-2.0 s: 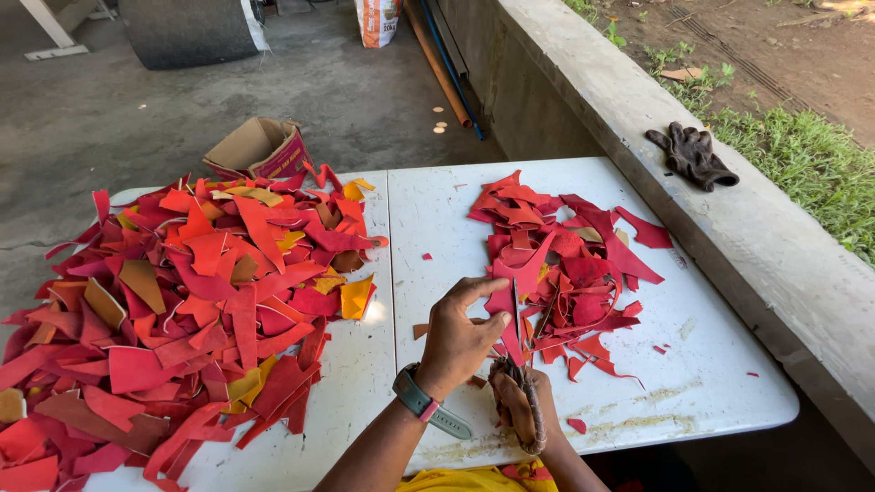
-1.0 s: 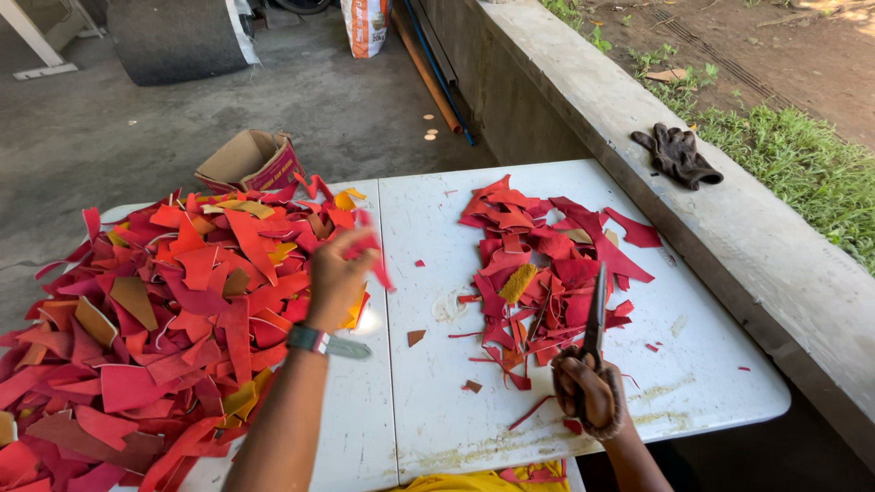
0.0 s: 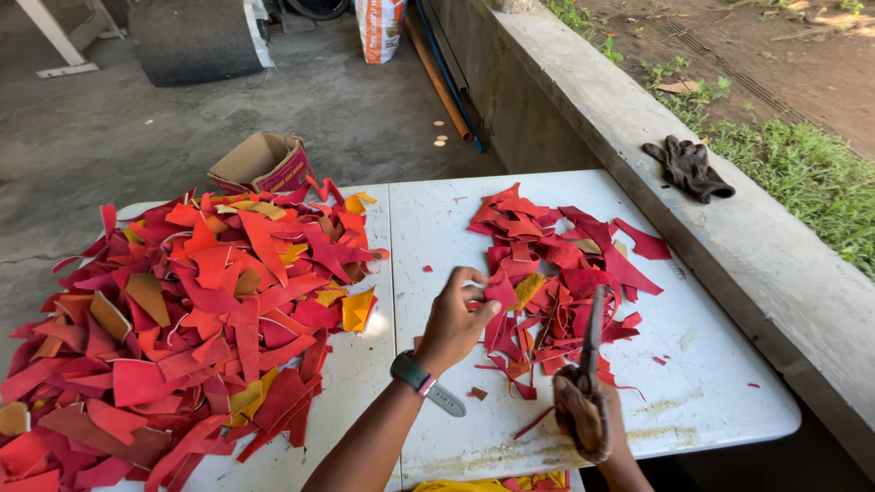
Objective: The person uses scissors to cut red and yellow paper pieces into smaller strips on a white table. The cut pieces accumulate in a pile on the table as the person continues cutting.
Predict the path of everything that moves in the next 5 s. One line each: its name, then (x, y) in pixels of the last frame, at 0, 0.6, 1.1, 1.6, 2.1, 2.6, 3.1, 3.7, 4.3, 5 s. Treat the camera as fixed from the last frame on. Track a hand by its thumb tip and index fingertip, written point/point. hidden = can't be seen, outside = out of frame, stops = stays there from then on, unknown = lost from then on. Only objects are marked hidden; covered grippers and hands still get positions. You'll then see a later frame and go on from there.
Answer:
large scissors with wrapped handles: (587, 372) (527, 368) (558, 349) (632, 358) (629, 350) (565, 331) (559, 328) (561, 328) (500, 364) (504, 360)
small crimson scrap: (500, 295) (511, 318) (470, 281) hidden hidden hidden hidden hidden hidden hidden
mustard yellow scrap: (528, 288) (528, 288) (528, 288) (528, 288) (553, 272) (529, 327) (501, 334) (492, 321) (457, 278) (476, 296)
left hand: (495, 304)/(487, 290) (511, 325)/(513, 302) (471, 289)/(469, 268) (442, 296)/(435, 277) (514, 304)/(536, 281) (509, 330)/(505, 321) (488, 327)/(475, 301) (499, 352)/(503, 324) (482, 299)/(477, 267) (492, 319)/(489, 285)
right hand: (563, 378)/(560, 395) (507, 381)/(501, 384) (536, 364)/(528, 378) (609, 358)/(606, 382) (603, 353)/(602, 375) (519, 349)/(527, 355) (507, 354)/(520, 353) (515, 350)/(522, 354) (489, 392)/(486, 389) (490, 375)/(486, 389)

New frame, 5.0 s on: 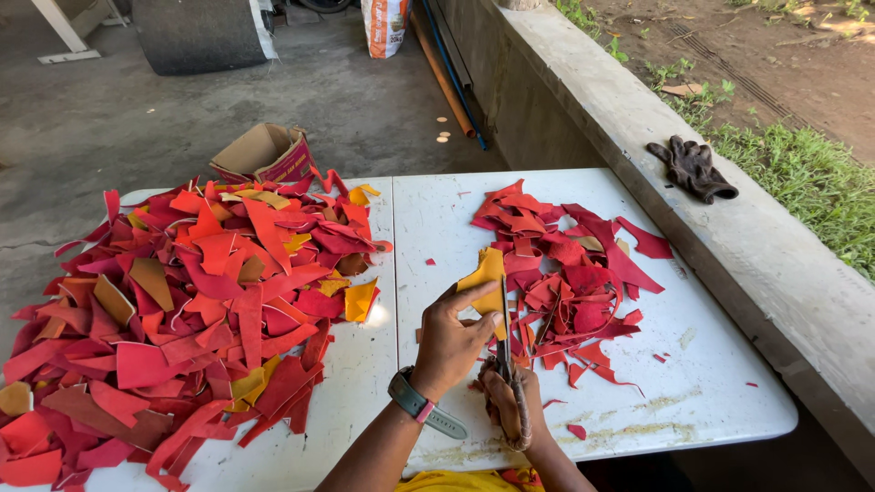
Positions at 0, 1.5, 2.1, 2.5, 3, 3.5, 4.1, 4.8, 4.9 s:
large scissors with wrapped handles: (506, 355) (524, 355) (623, 347) (629, 346) (623, 344) (617, 346) (557, 316) stops
mustard yellow scrap: (487, 287) (507, 325) (334, 232) (331, 240) stops
angular crimson scrap: hidden hidden hidden hidden (511, 333) (505, 332) (508, 300) (478, 280) (484, 286)
left hand: (497, 314)/(494, 280) (512, 343)/(514, 304) (366, 247)/(349, 224) (506, 302)/(509, 288) (488, 343)/(483, 343) (494, 338)/(484, 332) (499, 329)/(491, 312) (491, 324)/(480, 292) (490, 331)/(486, 296)
right hand: (491, 370)/(487, 384) (502, 366)/(499, 383) (601, 348)/(597, 366) (607, 348)/(600, 367) (601, 346)/(598, 366) (588, 347)/(589, 365) (510, 327)/(515, 336) (513, 330)/(508, 331) (503, 333)/(506, 330)

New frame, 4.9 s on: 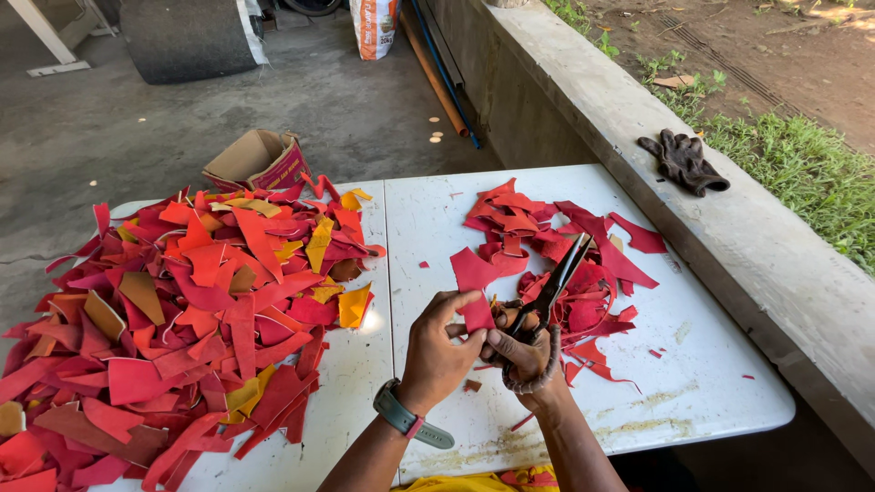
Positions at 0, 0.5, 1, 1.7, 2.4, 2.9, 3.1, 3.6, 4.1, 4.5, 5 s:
large scissors with wrapped handles: (541, 309) (521, 341) (486, 356) (490, 354) (493, 354) (489, 355) (486, 366) (485, 364) (488, 365) (490, 363) (501, 364)
angular crimson scrap: (474, 284) (454, 259) (463, 249) (467, 252) (471, 276) (465, 274) (458, 265) (457, 267) (464, 280) (470, 289) (484, 312)
left hand: (481, 330)/(476, 295) (463, 304)/(459, 268) (467, 293)/(465, 252) (472, 299)/(476, 252) (478, 321)/(478, 266) (475, 318)/(465, 253) (469, 310)/(455, 243) (464, 304)/(464, 252) (472, 318)/(466, 259) (479, 332)/(471, 267) (490, 338)/(488, 280)
right hand: (495, 331)/(498, 328) (505, 368)/(502, 380) (477, 380)/(476, 376) (478, 374)/(478, 381) (479, 372)/(477, 380) (479, 385)/(476, 390) (480, 395)/(476, 391) (472, 388)/(470, 397) (475, 387)/(473, 398) (476, 378)/(474, 390) (480, 379)/(475, 389)

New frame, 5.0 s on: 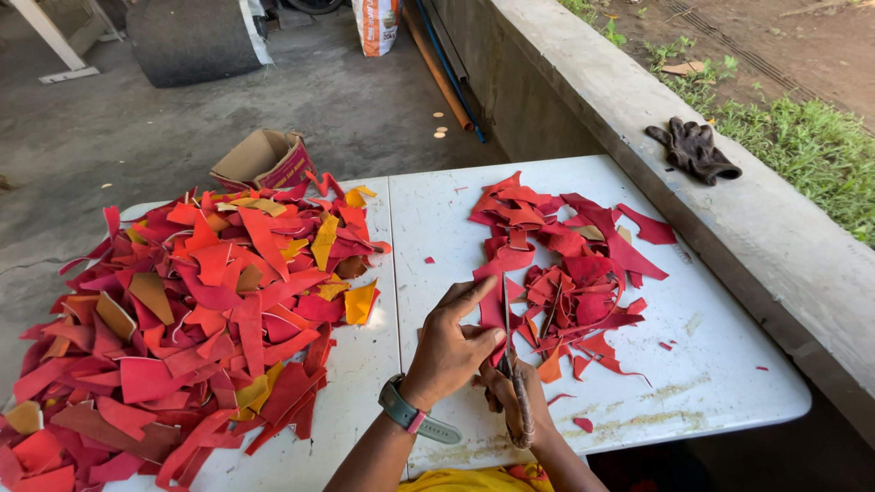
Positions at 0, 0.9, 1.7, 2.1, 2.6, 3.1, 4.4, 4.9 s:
large scissors with wrapped handles: (510, 355) (557, 338) (628, 335) (630, 323) (608, 324) (551, 306) (530, 328) (545, 314)
angular crimson scrap: (491, 303) (509, 296) (356, 250) stops
long orange-red scrap: (513, 258) (513, 258) (513, 258) (524, 249) (502, 263) (500, 332) (467, 310) (457, 299)
right hand: (489, 371)/(484, 381) (540, 345)/(537, 371) (604, 339)/(598, 353) (606, 332)/(601, 348) (576, 332)/(577, 350) (508, 336)/(517, 345) (490, 361)/(499, 359) (509, 354)/(521, 348)

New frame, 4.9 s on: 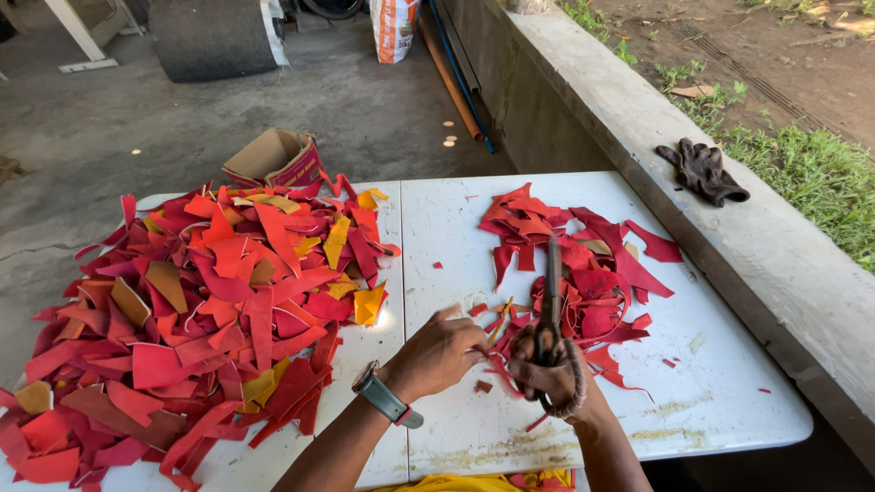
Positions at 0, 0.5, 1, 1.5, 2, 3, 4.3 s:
large scissors with wrapped handles: (551, 325) (594, 332) (552, 361) (538, 369) (541, 362) (547, 367) (492, 364)
long orange-red scrap: (466, 306) (455, 293) (459, 306) (451, 294) (479, 327) (468, 275) (461, 250)
left hand: (482, 355)/(484, 339) (465, 326)/(458, 272) (449, 333)/(471, 283) (430, 325)/(469, 292) (447, 337)/(497, 324) (476, 310)/(481, 255) (473, 292)/(471, 241)
right hand: (514, 364)/(526, 359) (544, 352)/(551, 366) (527, 378)/(532, 391) (521, 396)/(535, 402) (537, 398)/(530, 387) (524, 384)/(526, 404) (482, 387)/(476, 380)

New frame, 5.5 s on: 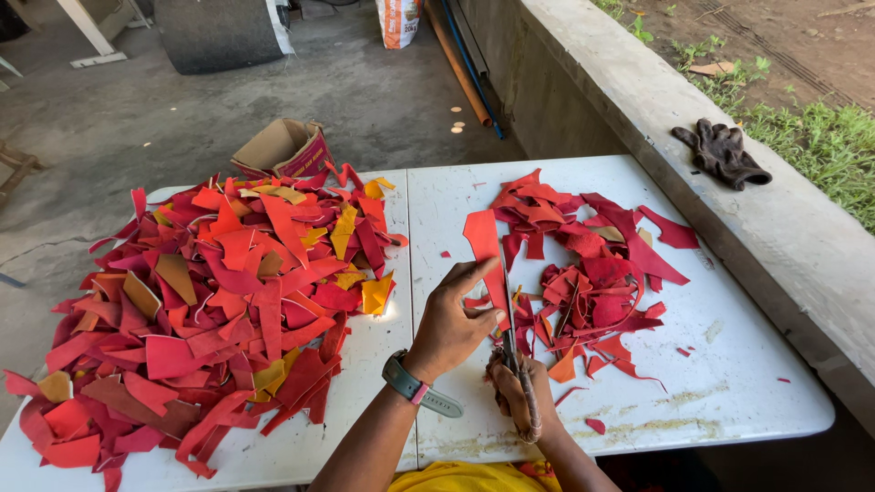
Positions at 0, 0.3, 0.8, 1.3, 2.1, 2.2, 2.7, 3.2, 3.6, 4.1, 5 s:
large scissors with wrapped handles: (513, 350) (508, 356) (512, 351) (511, 355) (542, 350) (543, 349) (625, 329) (632, 343) (630, 340) (633, 341) (679, 328)
long orange-red scrap: (488, 260) (486, 273) (492, 286) (494, 292) (527, 328) (527, 328) (339, 209) (346, 225) stops
left hand: (497, 309)/(494, 255) (493, 297)/(491, 251) (503, 318)/(499, 264) (503, 312)/(498, 260) (533, 350)/(532, 300) (531, 349)/(531, 301) (360, 226)/(346, 195) (591, 449)/(590, 410) (557, 393)/(559, 360) (510, 375)/(519, 335) (567, 301)/(554, 296)
right hand: (497, 364)/(494, 378) (495, 373)/(493, 381) (499, 369)/(496, 380) (497, 362)/(493, 379) (518, 363)/(511, 376) (519, 361)/(517, 382) (600, 339)/(599, 359) (610, 350)/(607, 366) (610, 345)/(607, 362) (607, 343)/(603, 358) (654, 335)/(646, 351)

